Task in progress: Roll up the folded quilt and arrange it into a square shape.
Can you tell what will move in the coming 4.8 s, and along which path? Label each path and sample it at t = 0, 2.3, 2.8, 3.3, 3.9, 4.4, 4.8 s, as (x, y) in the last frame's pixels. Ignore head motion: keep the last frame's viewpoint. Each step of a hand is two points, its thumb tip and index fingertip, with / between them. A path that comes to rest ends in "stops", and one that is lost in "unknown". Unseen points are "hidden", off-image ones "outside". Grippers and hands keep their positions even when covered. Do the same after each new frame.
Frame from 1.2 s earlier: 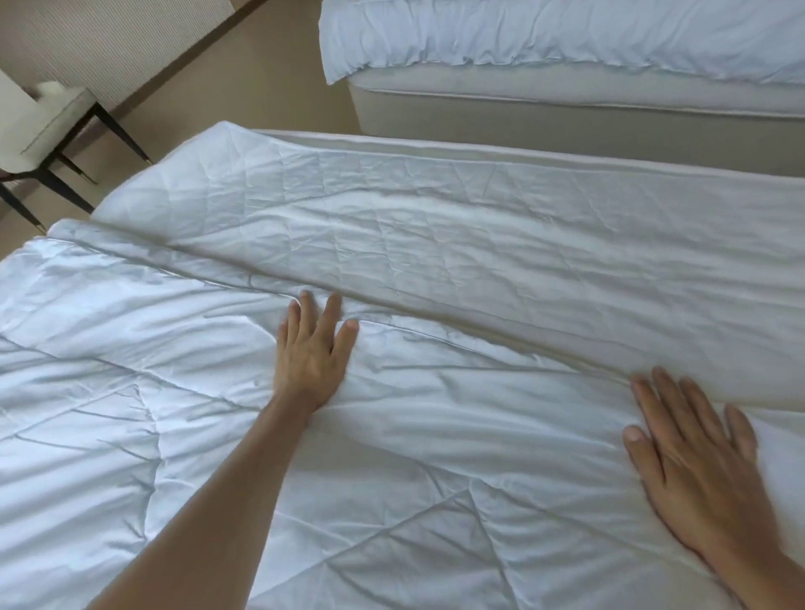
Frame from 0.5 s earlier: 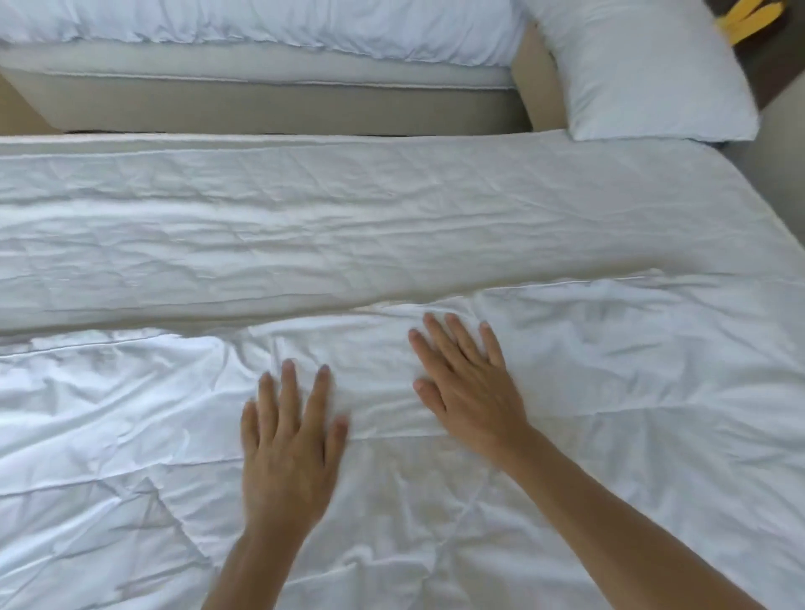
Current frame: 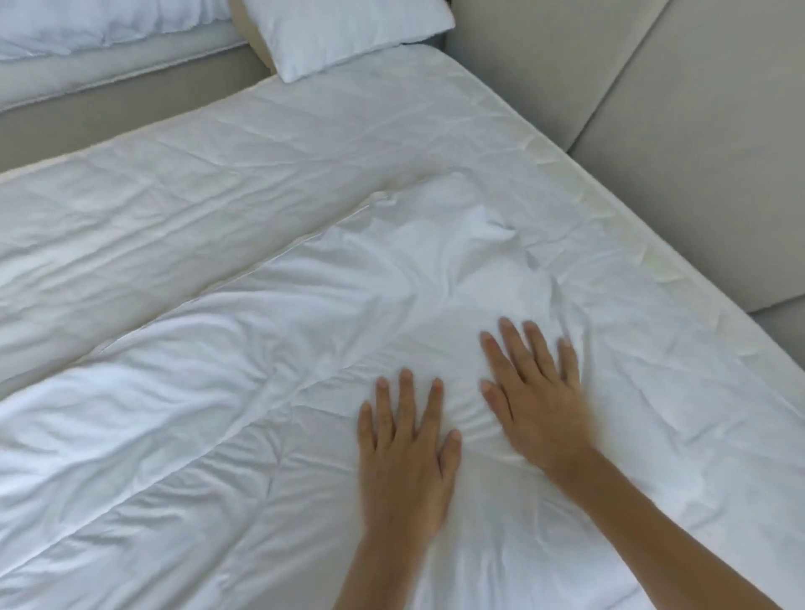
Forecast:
white quilt: (302, 428) hidden hidden outside outside outside outside

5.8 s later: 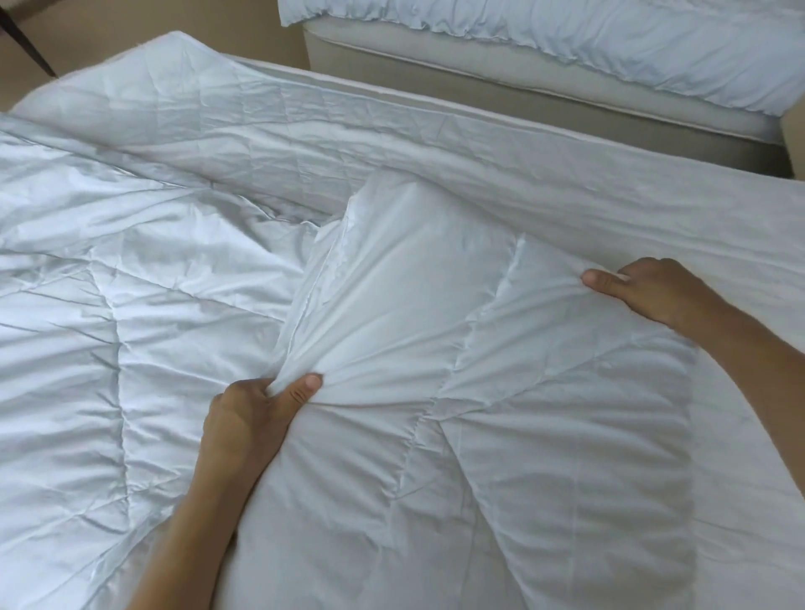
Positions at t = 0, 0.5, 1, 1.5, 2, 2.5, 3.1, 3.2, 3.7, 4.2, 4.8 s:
white quilt: (352, 390) (345, 395) (359, 455) (359, 420) (317, 381) (259, 316) stops
left hand: (327, 366)/(299, 407) (338, 351)/(281, 322) (433, 356)/(423, 300) (411, 295)/(395, 252) (277, 537)/(265, 457) outside unknown
right hand: (577, 267)/(612, 307) (590, 237)/(599, 259) (508, 288)/(536, 253) (493, 342)/(523, 307) (472, 515)/(504, 471) outside/(147, 511) unknown

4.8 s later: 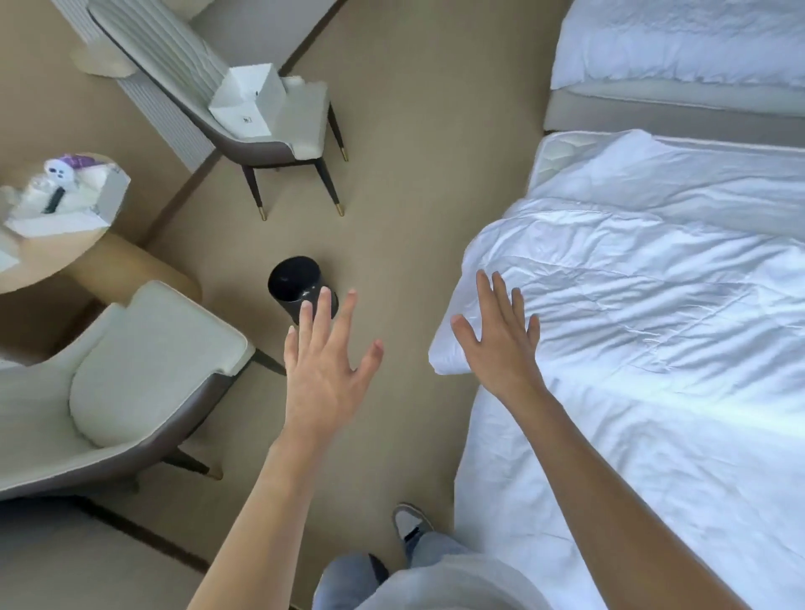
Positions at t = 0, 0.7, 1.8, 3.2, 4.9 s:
white quilt: (642, 308) (642, 308) (642, 308) (642, 308) (565, 351)
left hand: (376, 339)/(349, 292) (416, 149)/(430, 114) (665, 111)/(707, 128) (512, 166)/(514, 194) (467, 232)/(477, 227)
right hand: (458, 315)/(482, 274) (472, 184)/(519, 176) (617, 158)/(621, 196) (489, 180)/(470, 195) (456, 231)/(453, 241)

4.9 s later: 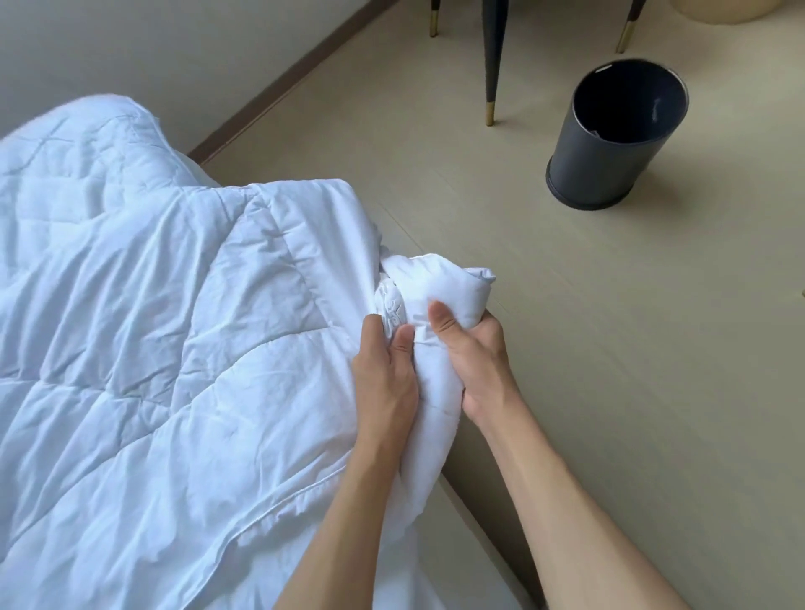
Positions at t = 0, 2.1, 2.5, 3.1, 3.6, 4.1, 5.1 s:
white quilt: (226, 390) hidden hidden (80, 509) (73, 530) (81, 532) (95, 534)

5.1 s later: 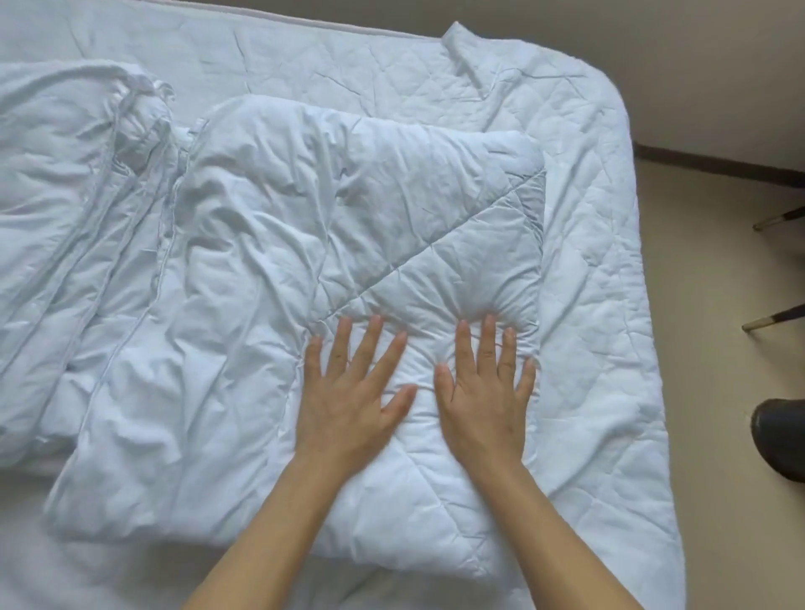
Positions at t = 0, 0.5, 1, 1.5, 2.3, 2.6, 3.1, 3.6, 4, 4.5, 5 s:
white quilt: (289, 321) (281, 302) (252, 308) (256, 283) (234, 301) (241, 297) (232, 312) (303, 329) (318, 338) (119, 348) outside
left hand: (408, 387)/(397, 339) (356, 380)/(344, 328) (350, 375)/(338, 322) (327, 359)/(316, 307) (343, 345)/(330, 296) (345, 344)/(335, 295) (214, 415)/(222, 359) (483, 489)/(488, 421) (474, 488)/(474, 400) (292, 455)/(332, 347) unknown
right hand: (443, 370)/(465, 332) (448, 395)/(472, 350) (451, 398)/(474, 352) (446, 397)/(470, 355) (457, 380)/(479, 342) (458, 377)/(479, 343) (470, 448)/(503, 405) (553, 492)/(522, 462) (492, 513)/(498, 492) (379, 471)/(401, 418) outside

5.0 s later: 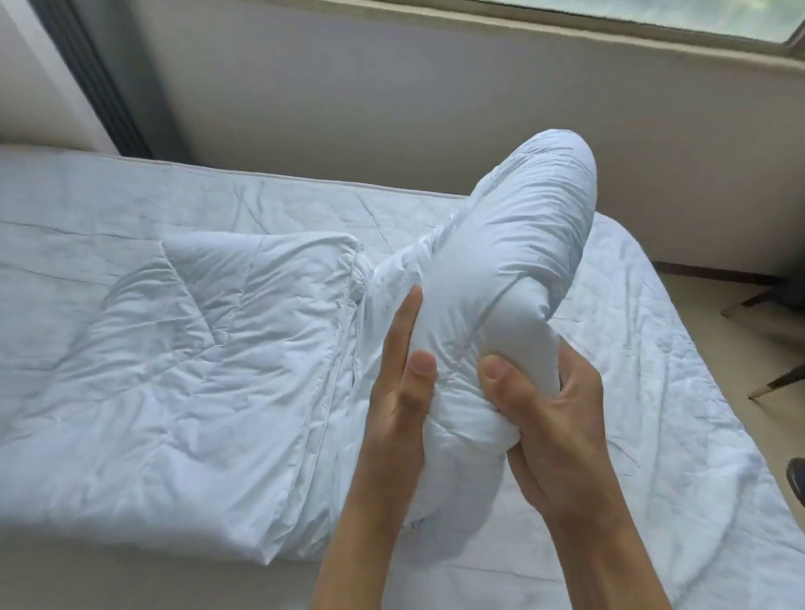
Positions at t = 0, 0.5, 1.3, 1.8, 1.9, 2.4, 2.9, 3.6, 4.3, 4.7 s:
white quilt: (352, 365) (105, 293) (115, 320) (203, 345) (201, 347) (223, 309) (223, 302) (229, 325) (236, 362) (236, 362)
left hand: (434, 346)/(424, 287) outside outside (132, 270)/(96, 246) (136, 281)/(95, 253) (129, 248)/(102, 272) (180, 219)/(168, 193) (200, 243)/(194, 223) (148, 319)/(144, 293) (39, 250)/(7, 162)
right hand: (478, 361)/(478, 351) outside outside (252, 249)/(266, 220) (246, 254)/(261, 227) (246, 233)/(256, 209) (253, 240)/(262, 218) (252, 246)/(267, 229) (244, 327)/(275, 303) (230, 223)/(294, 159)

